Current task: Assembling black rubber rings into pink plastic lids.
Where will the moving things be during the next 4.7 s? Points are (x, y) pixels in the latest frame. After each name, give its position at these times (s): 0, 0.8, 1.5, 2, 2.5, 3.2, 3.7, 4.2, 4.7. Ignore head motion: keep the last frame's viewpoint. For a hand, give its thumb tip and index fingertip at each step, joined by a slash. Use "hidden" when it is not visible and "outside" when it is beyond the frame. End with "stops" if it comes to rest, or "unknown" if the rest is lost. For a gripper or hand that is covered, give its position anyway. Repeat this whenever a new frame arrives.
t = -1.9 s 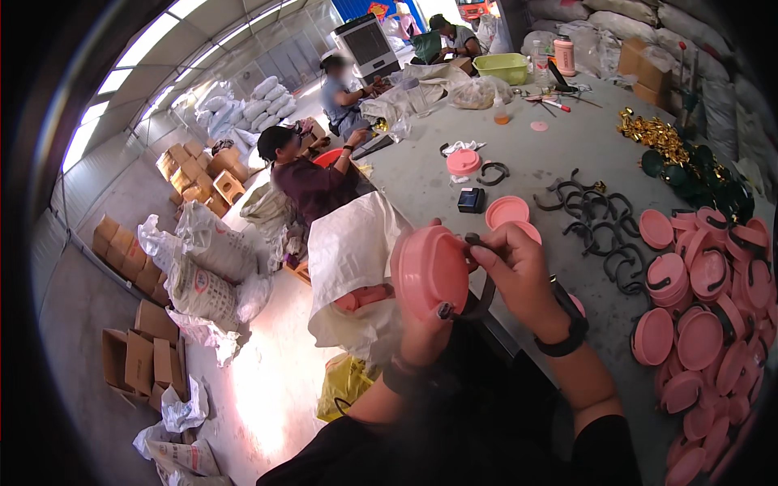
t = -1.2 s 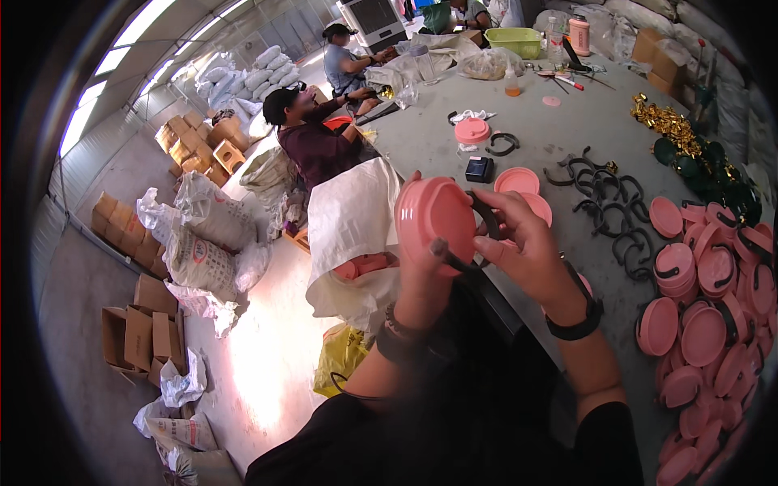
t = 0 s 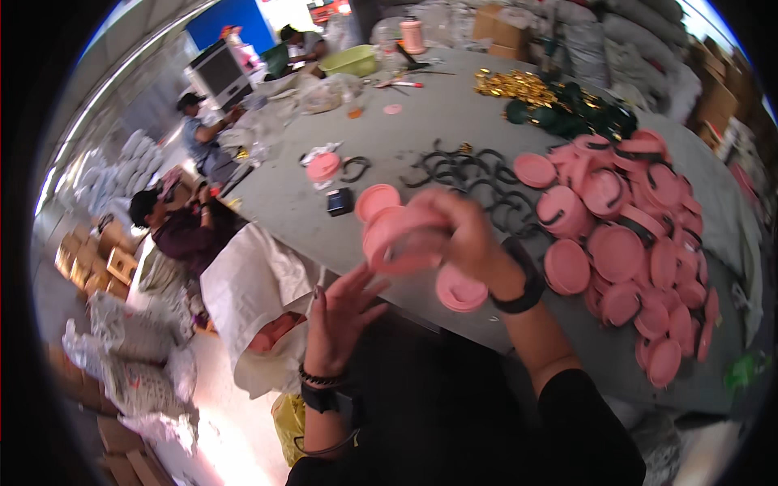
pink plastic lid: (410, 241) (524, 261) stops
black curved rubber ring: (413, 241) (532, 282) (532, 282) (532, 282) hidden hidden hidden hidden hidden
pink plastic lid: (462, 287) (462, 287) (462, 290) (451, 254) (434, 248) (439, 250) (439, 252) (438, 249) (450, 260)
black curved rubber ring: hidden hidden (486, 233) (491, 221) (478, 231) (476, 237) (476, 237) (470, 245) (466, 235)
left hand: (319, 287)/(365, 269) (347, 342)/(356, 332) (462, 320)/(453, 284) (463, 275)/(446, 244) (451, 269)/(431, 239) (451, 275)/(435, 261) (451, 276)/(437, 264) (457, 270)/(434, 251) (436, 283)/(447, 268)
right hand: (407, 247)/(412, 212) (560, 207)/(565, 197) (479, 238)/(480, 232) (487, 229)/(486, 212) (470, 230)/(469, 224) (461, 233)/(466, 233) (463, 235)/(466, 235) (470, 222)/(468, 226) (464, 231)/(463, 231)

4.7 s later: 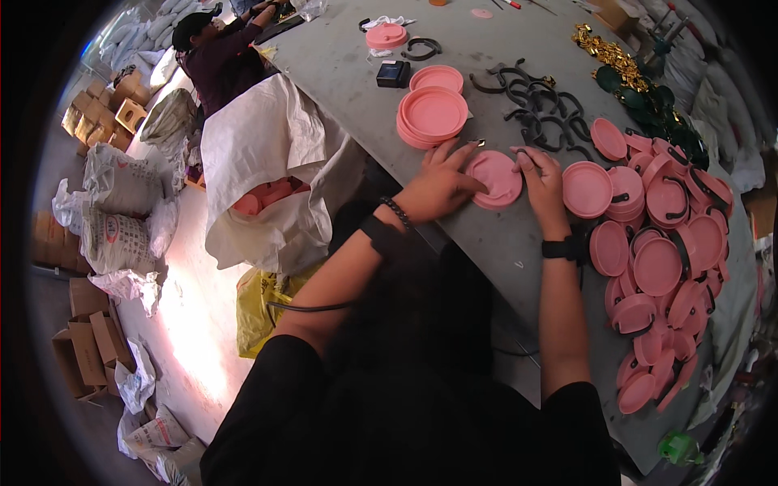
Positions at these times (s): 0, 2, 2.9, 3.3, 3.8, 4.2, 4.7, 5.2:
pink plastic lid: (495, 179) (488, 209) (484, 207) (484, 206) (487, 213) (492, 205) stops
black curved rubber ring: (519, 160) (507, 199) (506, 198) (504, 195) (514, 205) (515, 204) (516, 224) (516, 222)
left hand: (466, 197)/(484, 186) (475, 250)/(470, 211) (465, 250)/(465, 210) (465, 247)/(465, 210) (469, 243)/(467, 214) (473, 232)/(471, 215) stops
right hand: (519, 156)/(517, 155) (470, 237)/(482, 230) (467, 237)/(465, 209) (473, 234)/(473, 222) (488, 217)/(496, 205) (505, 195)/(505, 187) (516, 194)/(515, 191) (514, 197)/(508, 181)

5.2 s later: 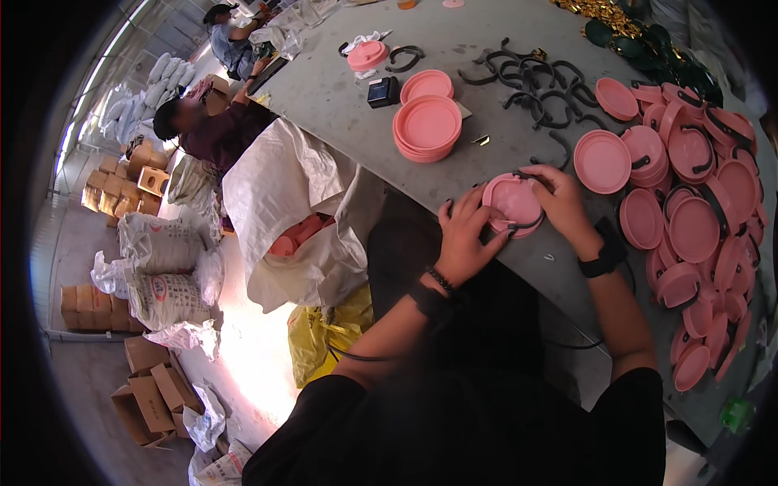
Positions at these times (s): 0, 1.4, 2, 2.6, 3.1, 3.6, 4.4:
pink plastic lid: (513, 205) (524, 209) (517, 215) (727, 132) stops
black curved rubber ring: (539, 214) (526, 198) (495, 195) (727, 119) stops
left hand: (504, 237)/(498, 217) (521, 215)/(511, 189) (494, 213)/(480, 170) (513, 223)/(502, 186) (519, 221)/(513, 189) (508, 230)/(505, 213) (419, 404)/(409, 402)
right hand: (534, 187)/(525, 171) (534, 198)/(524, 171) (514, 245)/(511, 172) (712, 140)/(746, 128) (542, 151)/(546, 136) (570, 140)/(573, 136) (460, 145)/(469, 137)

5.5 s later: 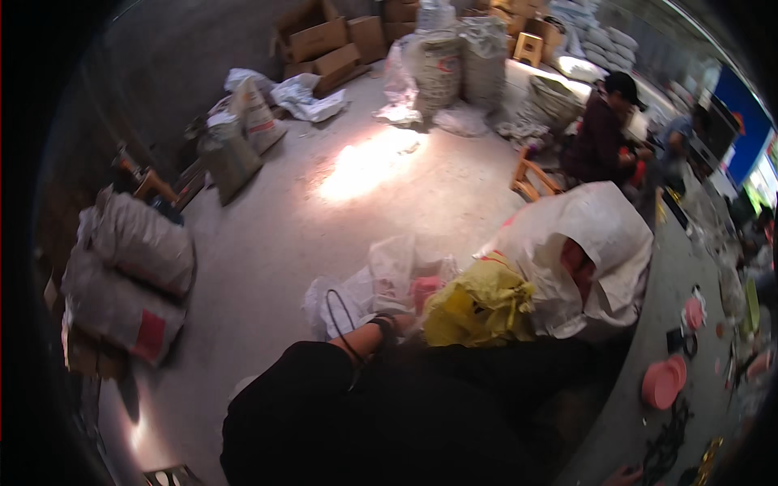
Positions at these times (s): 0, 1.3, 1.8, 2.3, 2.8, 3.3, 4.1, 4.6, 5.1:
pink plastic lid: (663, 385) (659, 373) (673, 371) (654, 405) (651, 395) (633, 415) (640, 426) (640, 426) (635, 430)
black curved rubber ring: hidden (616, 465) (621, 467) (619, 457) (621, 480) (628, 456) (618, 435) stops
pink plastic lid: hidden (647, 377) (651, 404) (650, 445) stops
left hand: (394, 347)/(394, 338) (636, 394)/(658, 385) (666, 384)/(668, 371) (639, 415)/(649, 402) (640, 397)/(643, 392) (642, 396)/(631, 407) (642, 411)/(634, 425) stops
right hand: (635, 456)/(645, 454) (619, 455)/(616, 457) (623, 456)/(620, 459) (616, 446)/(621, 451) (632, 470)/(627, 468) (621, 446)/(625, 445) (618, 426)/(617, 435) (616, 428)/(616, 434) (615, 428)/(611, 439)

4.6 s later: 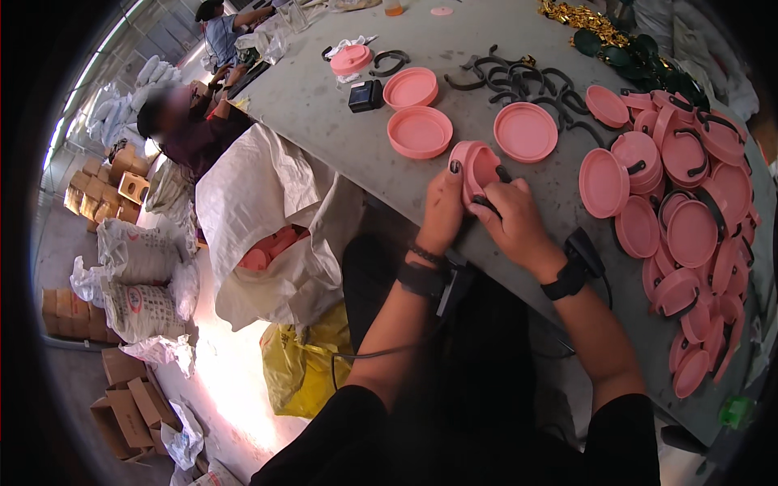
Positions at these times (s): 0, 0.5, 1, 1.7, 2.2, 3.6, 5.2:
pink plastic lid: (475, 174) (481, 181) (472, 181) (478, 192) (472, 194) (445, 208) (407, 192)
black curved rubber ring: (492, 197) (495, 204) (498, 204) (501, 206) (497, 208) (505, 209) hidden
left hand: (454, 160)/(486, 164) (449, 161)/(484, 160) (440, 169)/(469, 159) (454, 168)/(480, 160) (449, 170)/(475, 164) (470, 159)/(496, 165) (509, 173)/(514, 170)
right hand: (471, 210)/(485, 206) (471, 211)/(491, 213) (498, 175)/(507, 170) (504, 176)/(497, 166) (499, 189)/(496, 169) (487, 212)/(507, 214) (534, 151)/(534, 137)

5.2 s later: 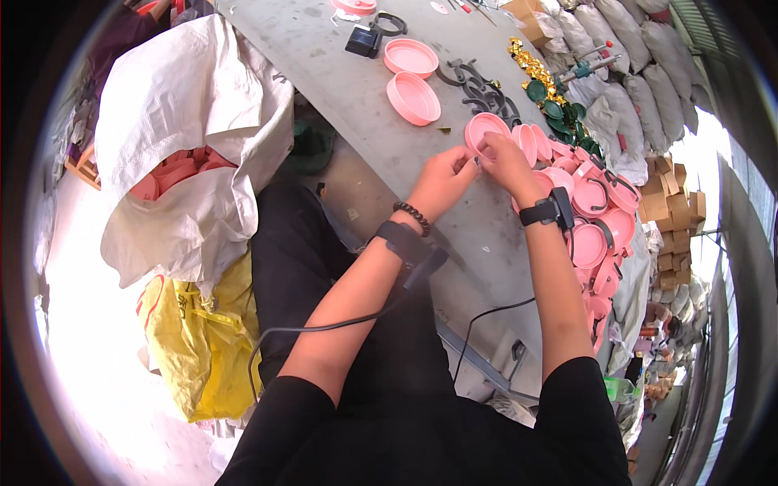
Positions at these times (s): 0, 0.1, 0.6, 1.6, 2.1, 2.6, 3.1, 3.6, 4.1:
pink plastic lid: (486, 134) (480, 130) (477, 169) (483, 175) (486, 182) (488, 183) (486, 178) (478, 168) (479, 168)
black curved rubber ring: hidden hidden (497, 135) (504, 178) (500, 180) (506, 191) (495, 179) (482, 186) (480, 186)
left hand: (473, 165)/(474, 164) (473, 159)/(463, 138) (475, 200)/(477, 178) (479, 212)/(481, 183) (475, 199)/(470, 198) (474, 196)/(469, 197) (473, 194)/(470, 193) (470, 184)/(473, 174) (468, 186)/(471, 174)
right hand: (483, 154)/(485, 144) (492, 145)/(489, 140) (494, 143)/(496, 129) (499, 178)/(501, 175) (482, 181)/(494, 184) (489, 182)/(499, 192) (483, 175)/(494, 181) (469, 188)/(482, 182) (467, 190)/(477, 183)

